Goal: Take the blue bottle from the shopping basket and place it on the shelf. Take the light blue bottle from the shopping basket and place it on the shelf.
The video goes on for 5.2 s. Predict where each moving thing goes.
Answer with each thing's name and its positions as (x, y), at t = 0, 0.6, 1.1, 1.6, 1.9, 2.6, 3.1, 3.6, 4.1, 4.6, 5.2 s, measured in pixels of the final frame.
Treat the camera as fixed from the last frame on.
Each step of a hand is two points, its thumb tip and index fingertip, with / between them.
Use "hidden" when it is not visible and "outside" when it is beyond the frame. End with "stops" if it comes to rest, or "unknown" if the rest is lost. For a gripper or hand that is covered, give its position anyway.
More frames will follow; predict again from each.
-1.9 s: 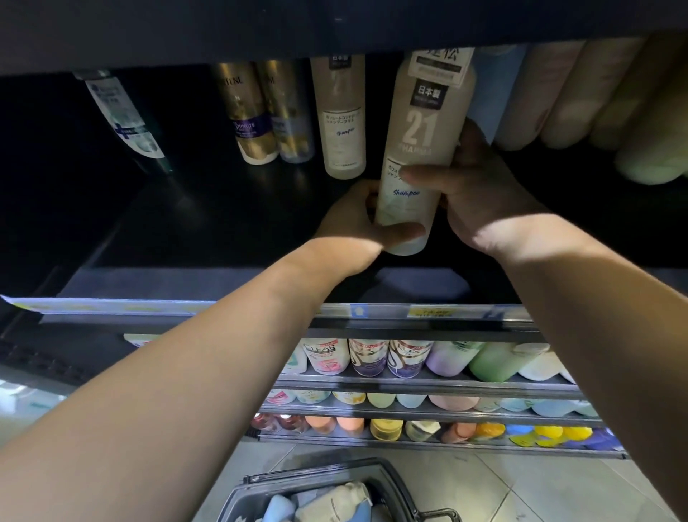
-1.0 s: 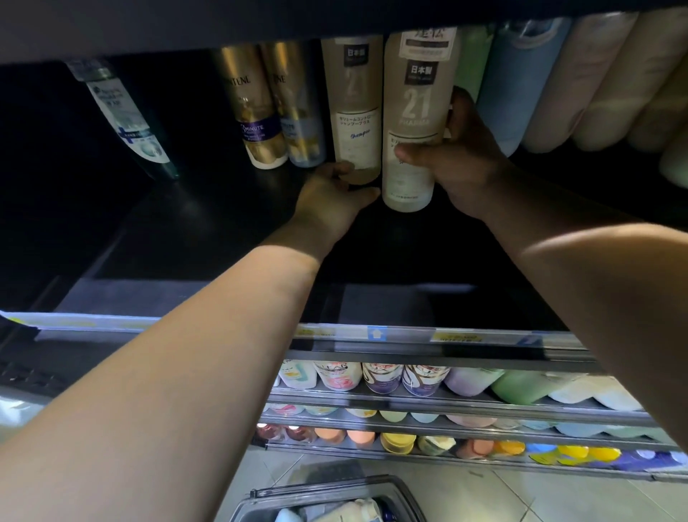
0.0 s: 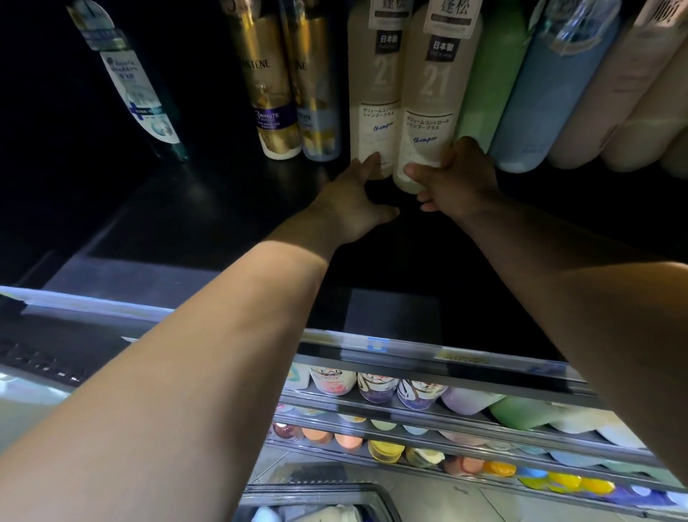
translucent cream shampoo bottle: (435, 92) (431, 95) (426, 118) stops
left hand: (397, 206)/(371, 145) (391, 198)/(371, 152) (347, 260)/(332, 210) (227, 474)/(227, 380) outside outside outside outside outside outside outside
right hand: (406, 160)/(435, 151) (408, 160)/(436, 153) (393, 254)/(428, 228) (304, 477)/(362, 397) outside outside outside outside outside outside outside

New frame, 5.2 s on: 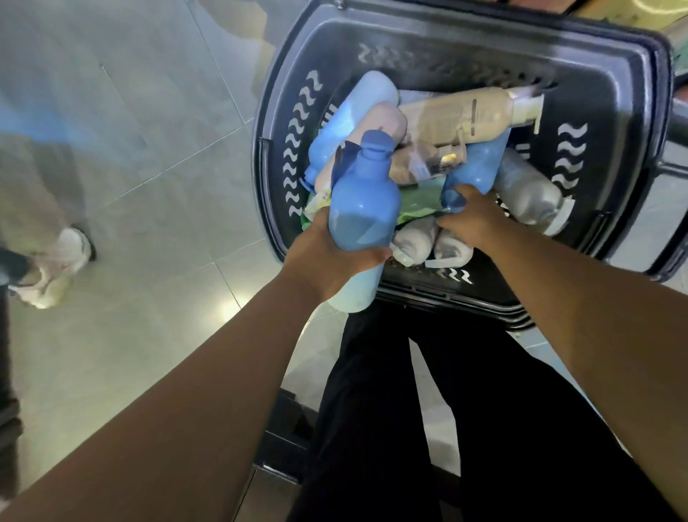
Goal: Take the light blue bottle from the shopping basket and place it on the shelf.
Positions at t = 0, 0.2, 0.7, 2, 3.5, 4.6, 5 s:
blue pump bottle: (361, 221) (363, 220) (397, 206) (619, 207) hidden hidden hidden
blue pump bottle: (478, 161) (490, 161) (517, 194) hidden hidden hidden hidden
left hand: (388, 248)/(352, 208) (395, 246)/(354, 207) (431, 243)/(390, 187) unknown
right hand: (439, 215)/(453, 186) (467, 203)/(486, 172) (544, 207)/(582, 186) unknown

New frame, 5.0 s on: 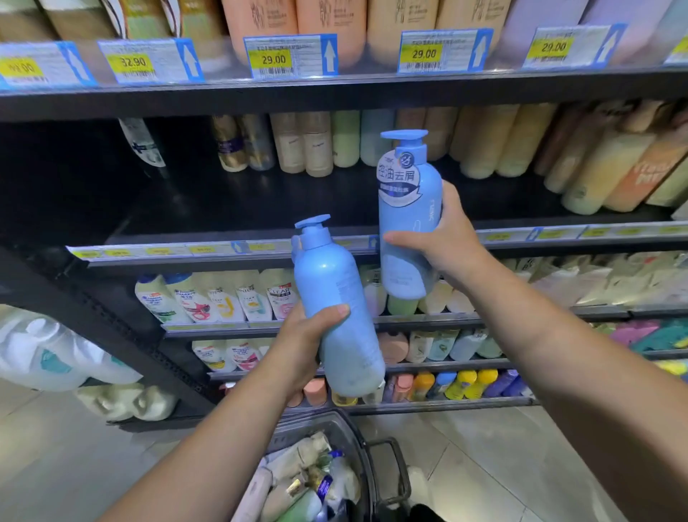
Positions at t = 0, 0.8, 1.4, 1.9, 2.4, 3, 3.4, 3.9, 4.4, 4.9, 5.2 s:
blue pump bottle: (337, 312) (348, 248) (353, 242) (368, 227) (369, 220) (362, 196) (371, 173) (396, 167) (399, 158) stops
blue pump bottle: (409, 219) (430, 155) (429, 148) (414, 141) (403, 140) (422, 123) stops
left hand: (349, 311)/(351, 292) (356, 245)/(341, 238) (355, 239)/(346, 234) (367, 223)/(357, 223) (366, 225)/(358, 221) (362, 185)/(356, 189) (385, 156)/(368, 163) (414, 178)/(395, 179) (391, 174)/(379, 163) (382, 192)/(378, 161) (381, 198)/(369, 173)
right hand: (385, 235)/(419, 180) (383, 199)/(410, 190) (386, 197)/(410, 182) (380, 168)/(398, 152) (376, 154)/(396, 141) (391, 183)/(391, 185) (386, 223)/(384, 186) (390, 223)/(398, 187) (388, 199)/(402, 171) (389, 190)/(401, 168) (389, 191)/(405, 167)

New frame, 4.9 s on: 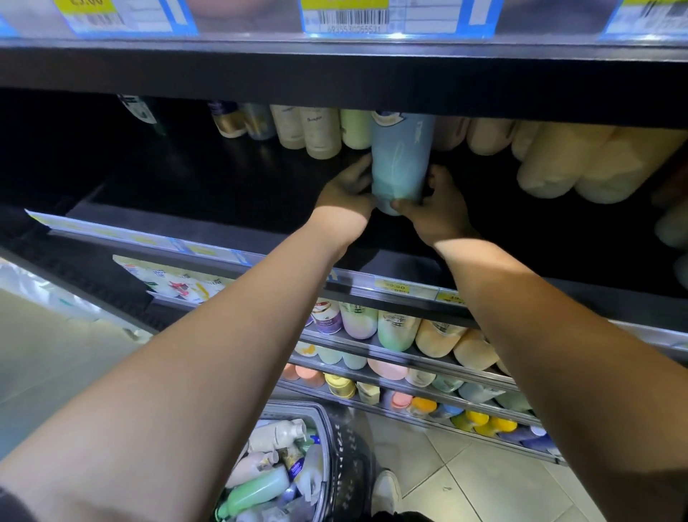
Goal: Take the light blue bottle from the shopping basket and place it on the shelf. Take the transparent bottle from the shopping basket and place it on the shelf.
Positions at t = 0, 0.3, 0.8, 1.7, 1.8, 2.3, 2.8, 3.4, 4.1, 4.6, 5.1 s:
blue pump bottle: (401, 156) (400, 159) (389, 142) stops
translucent cream shampoo bottle: (311, 473) (311, 473) (311, 473) (311, 473) (311, 473) (311, 473) (308, 469) (275, 517) (210, 483) (181, 518) outside
left hand: (367, 207)/(376, 159) (367, 214)/(364, 172) (354, 253)/(342, 227) (174, 484)/(179, 436) (176, 502)/(179, 456) outside/(214, 497) outside/(246, 502) outside/(260, 506) (202, 505)/(207, 473) (175, 505)/(176, 495) (186, 499)/(187, 497)
right hand: (390, 200)/(421, 168) (391, 201)/(428, 166) (409, 231)/(443, 218) (227, 505)/(259, 461) (233, 516)/(264, 476) (282, 504)/(298, 473) (306, 483)/(306, 479) (266, 513)/(265, 508) (199, 451)/(195, 456) (227, 514)/(224, 520) outside/(233, 519)

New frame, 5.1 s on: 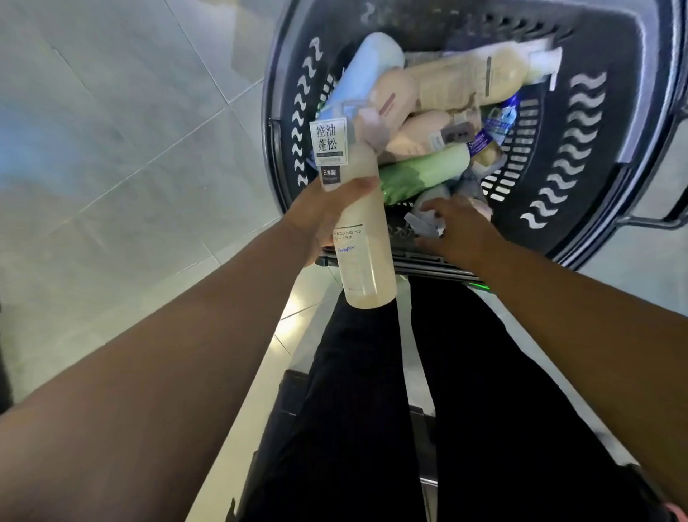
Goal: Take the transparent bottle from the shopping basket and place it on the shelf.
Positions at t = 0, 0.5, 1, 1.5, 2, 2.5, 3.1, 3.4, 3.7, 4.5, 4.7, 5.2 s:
translucent cream shampoo bottle: (357, 215) (339, 214) (365, 225) (374, 235) (425, 217) hidden hidden hidden hidden hidden hidden hidden
clear greyish pump bottle: (432, 207) (434, 203) (463, 194) (481, 193) outside hidden hidden hidden hidden hidden hidden hidden
left hand: (377, 181)/(370, 178) (378, 184)/(362, 181) (400, 194)/(376, 188) (407, 204)/(388, 196) (500, 138)/(475, 119) unknown
right hand: (414, 242)/(421, 209) (421, 221)/(440, 209) (493, 182)/(502, 183) (520, 182)/(527, 171) outside unknown

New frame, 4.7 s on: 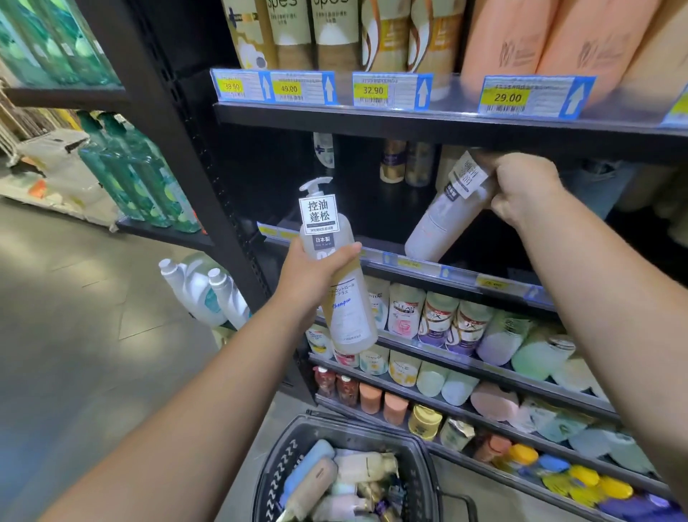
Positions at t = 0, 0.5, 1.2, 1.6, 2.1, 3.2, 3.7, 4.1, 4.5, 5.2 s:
translucent cream shampoo bottle: (339, 276) (323, 279) (312, 279) (311, 280) (343, 258) (372, 250) (386, 230) (400, 212) (434, 203) (485, 192)
clear greyish pump bottle: (449, 213) (427, 206) (426, 205) (427, 203) (427, 186) (448, 169) stops
left hand: (357, 245)/(341, 236) (341, 248)/(323, 240) (327, 248)/(321, 238) (328, 250)/(321, 244) (353, 224)/(344, 221) (384, 218)/(368, 216) (393, 199)/(378, 202) (408, 183)/(400, 181) (439, 200)/(429, 192) (477, 201)/(474, 188)
right hand: (470, 160)/(475, 154) (426, 146)/(424, 155) (405, 226)/(437, 222) (402, 243)/(440, 228) (409, 214)/(434, 198) (439, 189)/(465, 166) (435, 189)/(439, 186) (407, 255)/(413, 211) (441, 244)/(451, 201) (459, 230)/(484, 209)

